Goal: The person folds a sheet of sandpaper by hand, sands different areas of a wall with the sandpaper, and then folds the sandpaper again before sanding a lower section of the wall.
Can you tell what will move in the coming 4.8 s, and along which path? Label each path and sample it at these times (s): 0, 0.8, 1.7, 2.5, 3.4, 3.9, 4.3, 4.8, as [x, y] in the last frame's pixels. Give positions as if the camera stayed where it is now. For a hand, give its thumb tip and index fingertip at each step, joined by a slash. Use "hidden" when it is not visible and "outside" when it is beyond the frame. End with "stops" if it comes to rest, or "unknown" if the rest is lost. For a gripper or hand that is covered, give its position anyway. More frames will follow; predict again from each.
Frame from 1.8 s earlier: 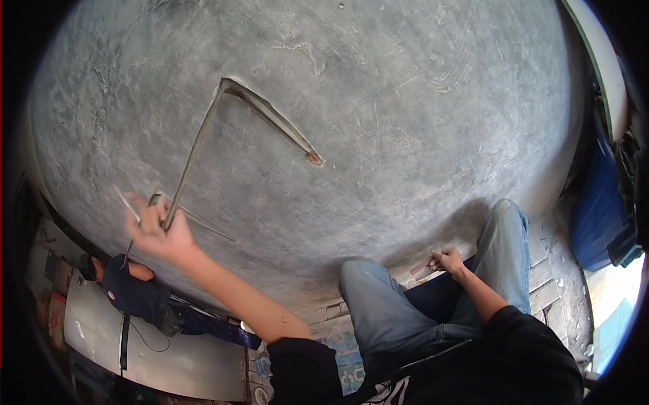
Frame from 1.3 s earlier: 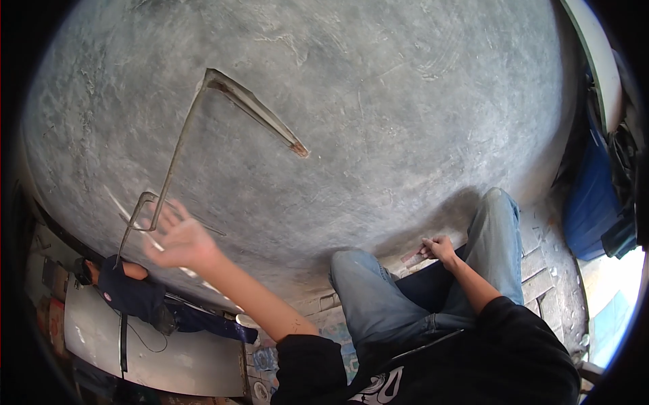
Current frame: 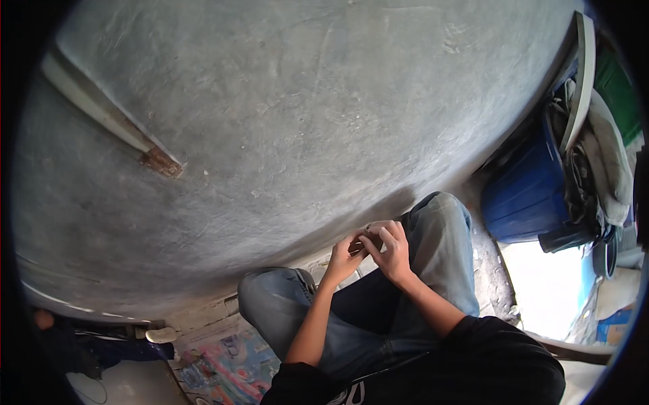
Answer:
folded reddish-brown sandpaper: [371, 234] [386, 189] [367, 122] [410, 98] [444, 78] [447, 77] stops
left hand: [368, 247]/[368, 232] [360, 248]/[371, 225] [358, 236]/[365, 230] [360, 234]/[365, 229] [366, 239]/[369, 233] [368, 239]/[370, 235] stops
right hand: [367, 241]/[372, 231] [380, 221]/[374, 196] [331, 160]/[356, 104] [379, 123]/[424, 77] [413, 105]/[451, 62] [424, 99]/[445, 56] [430, 96]/[458, 53] [414, 98]/[448, 54]

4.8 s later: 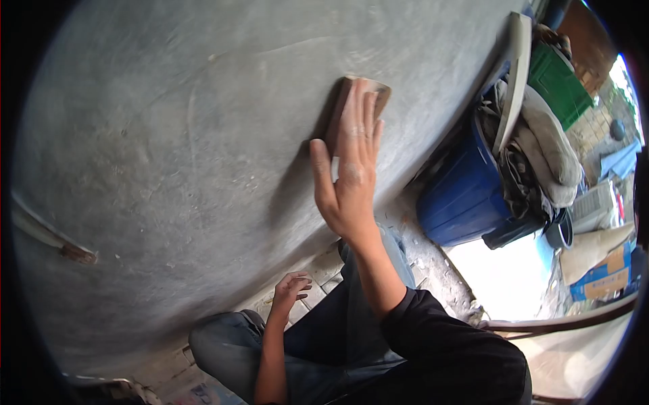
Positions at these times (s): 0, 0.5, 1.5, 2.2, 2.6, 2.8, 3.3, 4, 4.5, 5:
folded reddish-brown sandpaper: [355, 113] [429, 152] [490, 212] [454, 165] [444, 130] [447, 124] [459, 118] [449, 128] [451, 131] [442, 140]
left hand: [305, 281]/[307, 275] [311, 301]/[311, 293] [464, 246]/[465, 239] [421, 250]/[418, 248] [438, 238]/[434, 232] [437, 245]/[433, 238] [440, 240]/[435, 235] [431, 248]/[430, 237] [463, 231]/[461, 223] [454, 239]/[455, 225]
right hand: [315, 143]/[351, 87] [418, 186]/[430, 142] [487, 219]/[489, 211] [454, 171]/[457, 163] [443, 134]/[446, 128] [454, 127]/[440, 129] [469, 115]/[457, 112] [458, 126]/[445, 129] [461, 127]/[446, 130] [450, 135]/[441, 137]

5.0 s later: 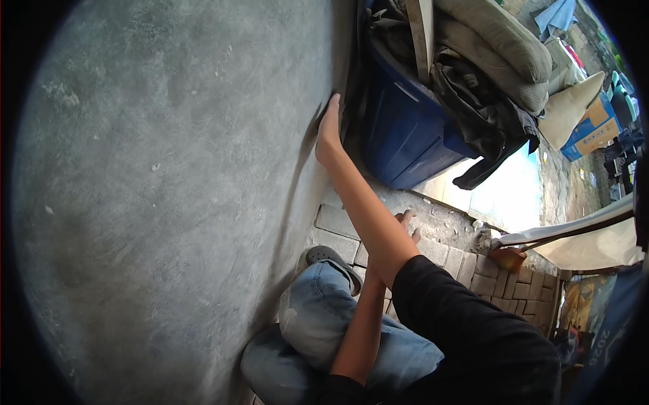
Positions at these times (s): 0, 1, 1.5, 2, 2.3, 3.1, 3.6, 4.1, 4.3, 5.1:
folded reddish-brown sandpaper: [334, 106] [326, 97] [330, 97] [339, 108] [331, 112] [330, 109] [333, 118] [332, 139] [334, 121] [325, 95]
left hand: [417, 232]/[410, 212] [403, 240]/[394, 221] [397, 242]/[390, 226] [397, 242]/[389, 226] [394, 238]/[386, 224] [398, 245]/[393, 233] [399, 245]/[394, 230] [395, 242]/[388, 229] stops
right hand: [340, 96]/[334, 99] [320, 106]/[319, 95] [324, 108]/[327, 88] [329, 105]/[327, 90] [301, 109]/[313, 99] [332, 116]/[328, 113] [336, 119]/[329, 114] [328, 126]/[327, 132] [319, 116]/[323, 106] [331, 105]/[323, 91]

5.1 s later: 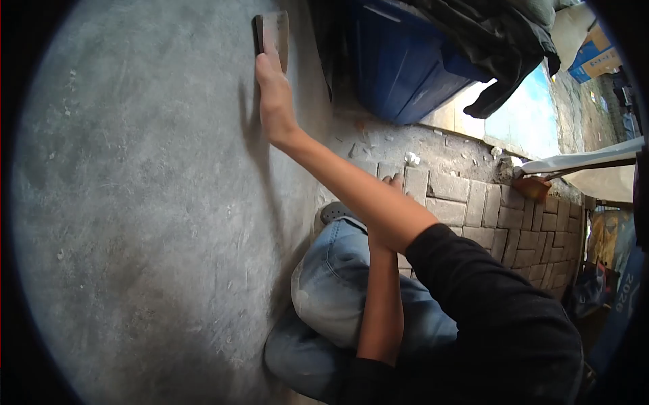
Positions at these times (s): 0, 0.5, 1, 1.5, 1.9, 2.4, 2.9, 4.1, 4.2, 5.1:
folded reddish-brown sandpaper: [272, 43] [316, 95] [331, 179] outside outside outside [330, 238] [466, 178] [472, 184] [415, 153]
left hand: [408, 194]/[398, 181] [386, 182]/[382, 178] [360, 204]/[307, 154] outside outside outside [330, 256]/[328, 226] [460, 197]/[475, 178] [465, 202]/[480, 183] [402, 172]/[421, 152]
right hand: [279, 52]/[272, 39] [344, 84]/[319, 77] [365, 181]/[323, 168] [476, 240]/[438, 220] [557, 318]/[539, 295] [515, 297]/[512, 274] [513, 298]/[518, 278] [537, 330]/[538, 321] stops

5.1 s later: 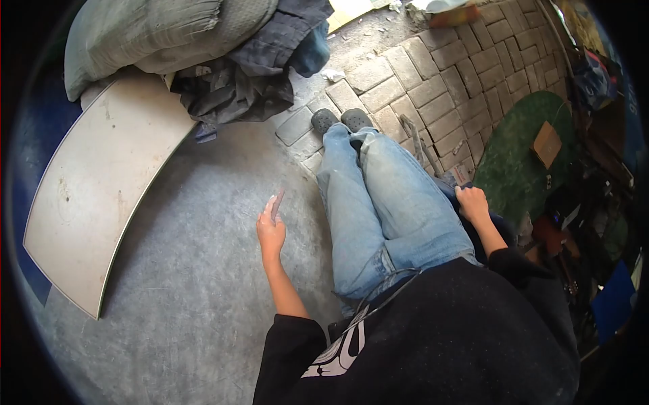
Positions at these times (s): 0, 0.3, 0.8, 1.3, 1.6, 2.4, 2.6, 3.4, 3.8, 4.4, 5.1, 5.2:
folded reddish-brown sandpaper: [276, 205] [245, 198] [279, 165] [261, 186] [213, 186] [220, 162] [243, 157] [227, 150] [280, 166] [245, 147] [238, 141] [237, 140]
left hand: [276, 222]/[278, 199] [256, 206]/[250, 192] [290, 172]/[283, 157] [270, 190]/[264, 180] [221, 184]/[213, 178] [242, 154]/[223, 157] [258, 158]/[245, 151] [249, 144]/[232, 142] [295, 163]/[277, 161] [253, 141]/[241, 137] [281, 157]/[271, 154] [285, 160]/[274, 157]
right hand: [463, 202]/[461, 196] [460, 202]/[458, 193] [466, 207]/[460, 192] [429, 204]/[428, 186] [288, 210]/[281, 206] [267, 159]/[266, 164] [268, 157]/[266, 163] [270, 163]/[269, 169] [277, 136]/[272, 141] [275, 142]/[269, 149] stops

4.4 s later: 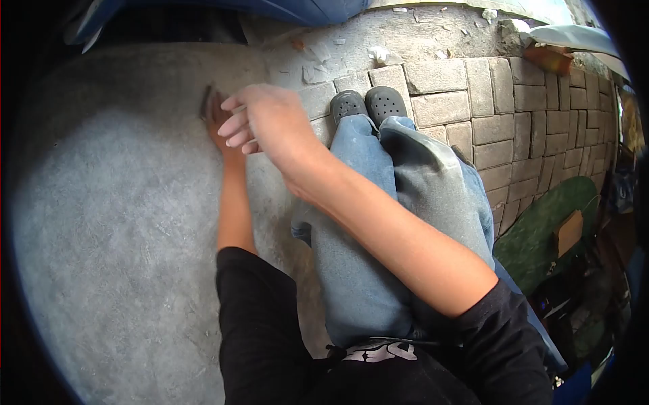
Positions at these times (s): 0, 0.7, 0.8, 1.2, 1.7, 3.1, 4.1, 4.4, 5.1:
folded reddish-brown sandpaper: [211, 103] [204, 88] [203, 86] [199, 77] [229, 106] hidden [194, 78] [281, 143] hidden
left hand: [228, 98]/[210, 83] [264, 140]/[249, 130] [269, 148]/[254, 137] [225, 84]/[210, 72] [231, 103]/[216, 95] [265, 133]/[251, 115] [219, 82]/[202, 67] [284, 133]/[265, 113] [287, 137]/[271, 119]
right hand: [249, 93]/[229, 108] [247, 91]/[229, 111] [242, 98]/[226, 116] [243, 82]/[226, 102] [236, 106]/[224, 123] [292, 47]/[246, 75] [260, 65]/[232, 90] [257, 71]/[233, 95] [254, 74]/[234, 97]

